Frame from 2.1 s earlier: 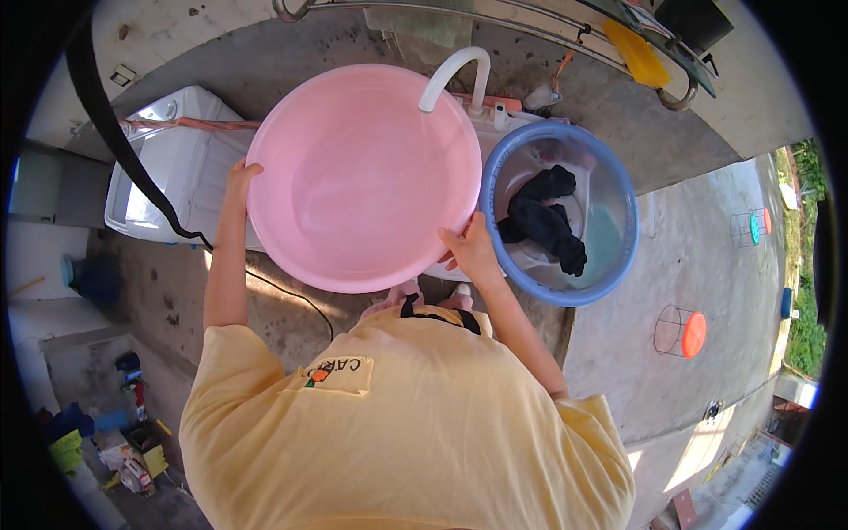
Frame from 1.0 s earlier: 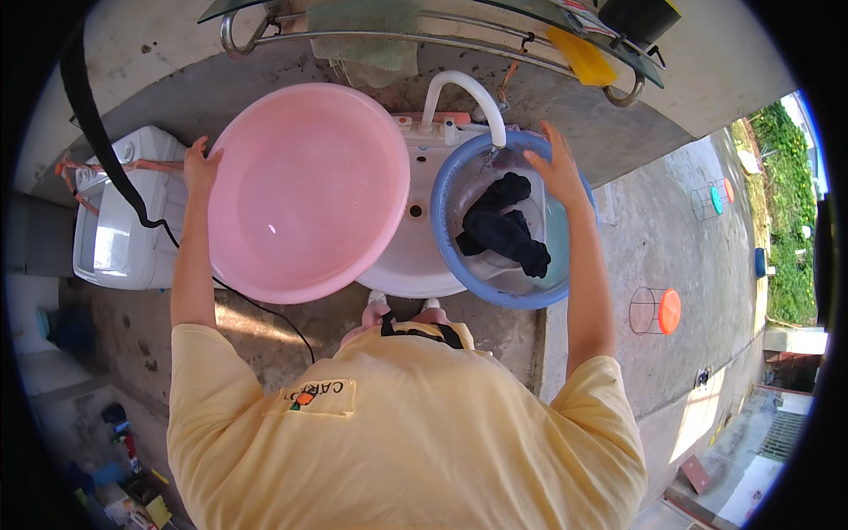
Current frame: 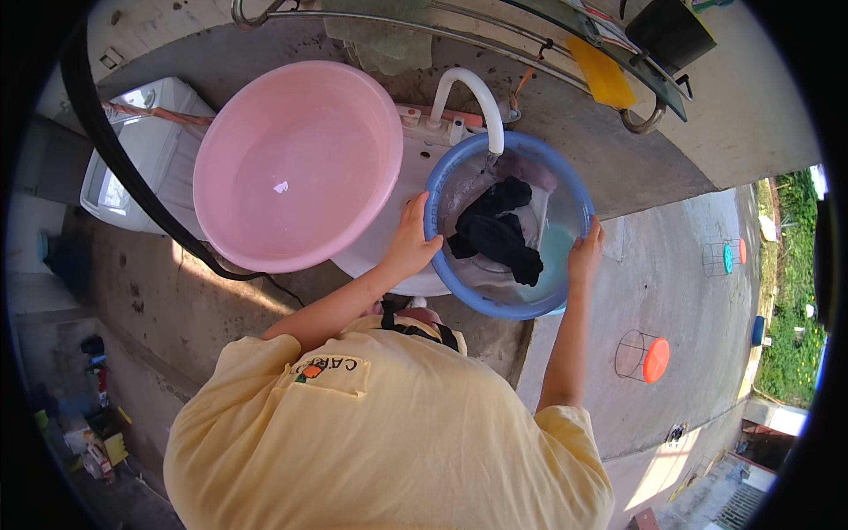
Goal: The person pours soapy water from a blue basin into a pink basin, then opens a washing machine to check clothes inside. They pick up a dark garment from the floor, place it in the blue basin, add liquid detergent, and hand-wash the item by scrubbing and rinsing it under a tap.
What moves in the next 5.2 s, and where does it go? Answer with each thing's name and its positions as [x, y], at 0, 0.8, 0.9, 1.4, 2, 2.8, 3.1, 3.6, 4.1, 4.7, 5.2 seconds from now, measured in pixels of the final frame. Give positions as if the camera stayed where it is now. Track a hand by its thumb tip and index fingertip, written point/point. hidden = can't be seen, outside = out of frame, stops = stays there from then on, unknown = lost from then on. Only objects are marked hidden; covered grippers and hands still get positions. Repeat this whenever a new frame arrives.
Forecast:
translucent blue basin: [510, 225] [513, 254] stops
blue detergent bag: hidden [149, 217] [149, 217] [149, 217] [149, 217] [147, 209] [152, 208] [124, 219] [101, 275] [130, 356] [162, 383]
left hand: [437, 237]/[424, 192] [244, 346]/[235, 328] [223, 360]/[215, 345] [166, 357]/[163, 350] [107, 319]/[106, 315] [84, 285]/[86, 283] [82, 277]/[85, 277] [87, 277]/[90, 277] [95, 269]/[104, 275] [122, 300]/[121, 304] [148, 319]/[146, 319]
right hand: [582, 240]/[596, 216] [262, 304]/[258, 300] [233, 308]/[229, 304] [152, 282]/[150, 279] [103, 270]/[104, 265] [141, 236]/[145, 236] [144, 226]/[145, 229] [114, 225]/[116, 228] [64, 272]/[70, 266] [86, 378]/[97, 373] [130, 436]/[136, 434]

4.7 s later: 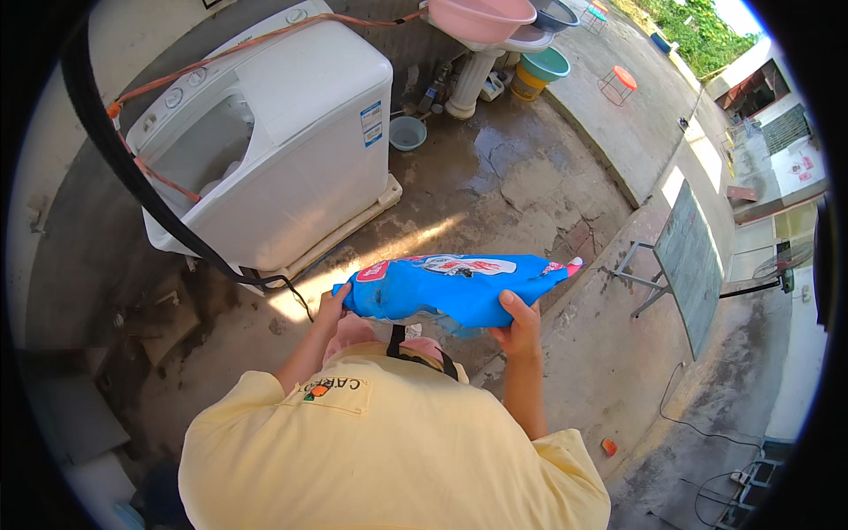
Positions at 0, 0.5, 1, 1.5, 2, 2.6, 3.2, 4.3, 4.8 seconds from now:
blue detergent bag: [450, 289] [552, 159] [575, 38] outside outside outside [593, 3] [516, 125] [439, 142]
left hand: [348, 282]/[346, 299] [458, 167]/[450, 178] [498, 45]/[497, 50] outside outside [586, 15]/[568, 11] [600, 27]/[591, 25] [530, 193]/[525, 207] [571, 210]/[567, 218]
right hand: [505, 291]/[498, 272] [627, 130]/[622, 130] [630, 10]/[625, 12] outside outside outside outside [508, 111]/[509, 113] [444, 149]/[446, 151]

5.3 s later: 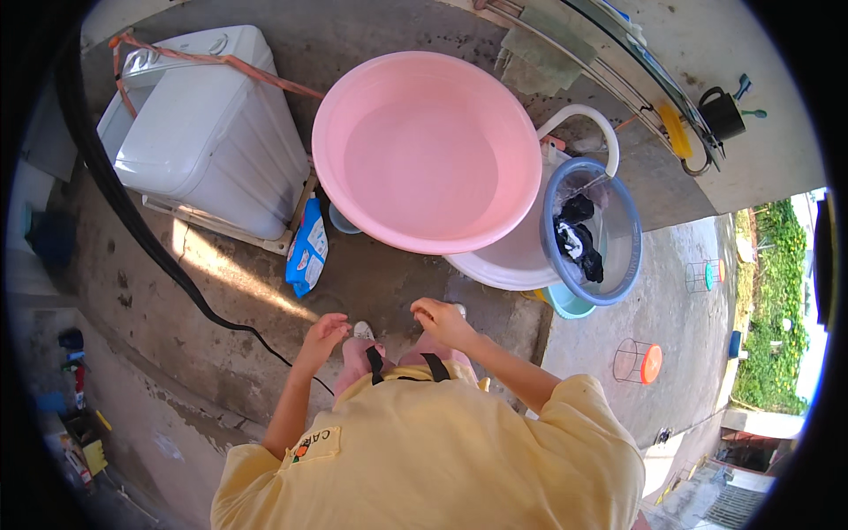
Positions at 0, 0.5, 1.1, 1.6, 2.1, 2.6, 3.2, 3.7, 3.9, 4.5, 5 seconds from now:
black socks: [578, 238] [578, 238] [578, 238] [562, 239] [557, 235] [566, 225] [555, 223] [562, 235] [558, 233] [548, 215] [561, 233]
small white tap handle: hidden [546, 138] [475, 129] [524, 136] [532, 138] stops
left hand: [343, 328]/[345, 319] [550, 189]/[555, 176] [498, 134]/[488, 125] [529, 150]/[509, 139] [554, 220]/[536, 221] [564, 204]/[568, 209] [546, 218]/[537, 230] [561, 208]/[566, 215] [551, 215]/[555, 220] [547, 208]/[548, 214] [561, 209]/[569, 216]
right hand: [421, 312]/[417, 307] [633, 253]/[633, 244] [622, 261]/[622, 251] [555, 239]/[555, 209] [561, 237]/[566, 211] [579, 219]/[579, 221] [554, 234]/[565, 209] [576, 218]/[576, 223] [573, 211]/[573, 217] [557, 232]/[559, 212] [570, 212]/[570, 218]

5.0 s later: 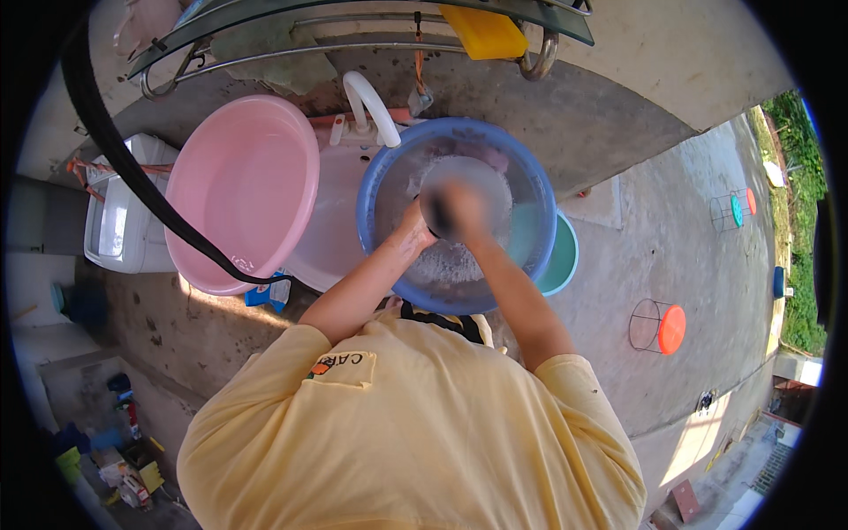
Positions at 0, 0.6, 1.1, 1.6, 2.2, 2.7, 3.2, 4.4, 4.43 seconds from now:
black socks: [439, 215] [417, 197] [407, 210] [419, 199] [426, 227] [427, 189] [427, 199] [418, 188] [421, 185]
left hand: [428, 187]/[440, 193] [416, 198]/[429, 206] [430, 192]/[433, 188] [403, 183]/[410, 187] [424, 193]/[435, 195] [400, 182]/[415, 187] [420, 186]/[430, 197] [421, 183]/[435, 189] [420, 185]/[435, 191]
right hand: [441, 187]/[449, 193] [439, 220]/[432, 185] [402, 207]/[412, 203] [446, 218]/[447, 189] [405, 213]/[413, 211] [438, 229]/[429, 197] [400, 222]/[405, 217] [407, 217]/[417, 213] [410, 212]/[420, 211]

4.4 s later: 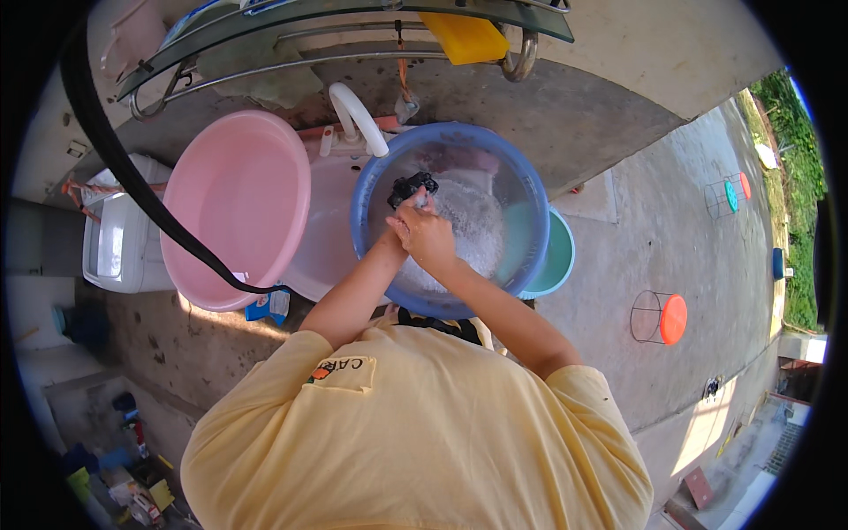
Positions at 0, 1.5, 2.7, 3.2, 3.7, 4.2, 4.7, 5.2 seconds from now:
black socks: [412, 191] [416, 197] [426, 203] [419, 213] [431, 210] [441, 218] [433, 199] [433, 219]
left hand: [412, 191]/[427, 196] [415, 205]/[424, 208] [389, 203]/[405, 214] [413, 196]/[426, 195] [420, 190]/[422, 199] [429, 202]/[424, 194] [439, 212]/[436, 196] [416, 199]/[397, 179]
right hand: [402, 219]/[413, 217] [444, 222]/[430, 194] [432, 219]/[426, 189] [402, 211]/[418, 214] [449, 189]/[443, 176] [470, 195]/[467, 190] [463, 191]/[454, 171] [439, 226]/[446, 182]

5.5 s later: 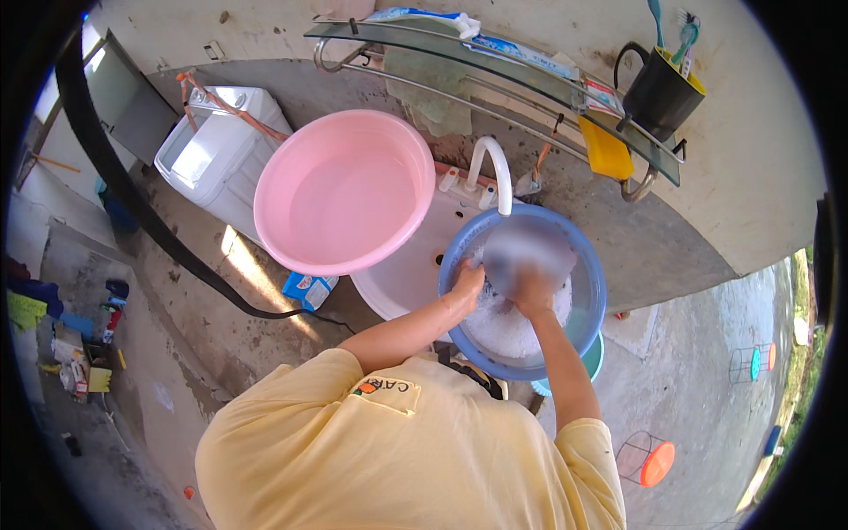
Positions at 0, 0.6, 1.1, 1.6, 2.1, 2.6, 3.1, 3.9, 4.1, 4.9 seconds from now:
black socks: [501, 276] [497, 271] [494, 275] [519, 279] [513, 282] [508, 276] [503, 274] [507, 289] stops
left hand: [484, 266]/[475, 264] [499, 252]/[512, 262] [503, 263]/[511, 269] [485, 241]/[481, 233] [516, 271]/[517, 265] [504, 256]/[504, 255] [495, 254]/[512, 246] [492, 265]/[507, 272] [494, 257]/[513, 262] [509, 240]/[536, 254]
right hand: [505, 297]/[511, 267] [483, 282]/[492, 270] [499, 260]/[504, 266] [559, 279]/[556, 273] [547, 277]/[545, 267] [563, 276]/[563, 269] [597, 275]/[593, 271] [597, 268]/[592, 283] [573, 281]/[567, 291] [516, 272]/[519, 270]

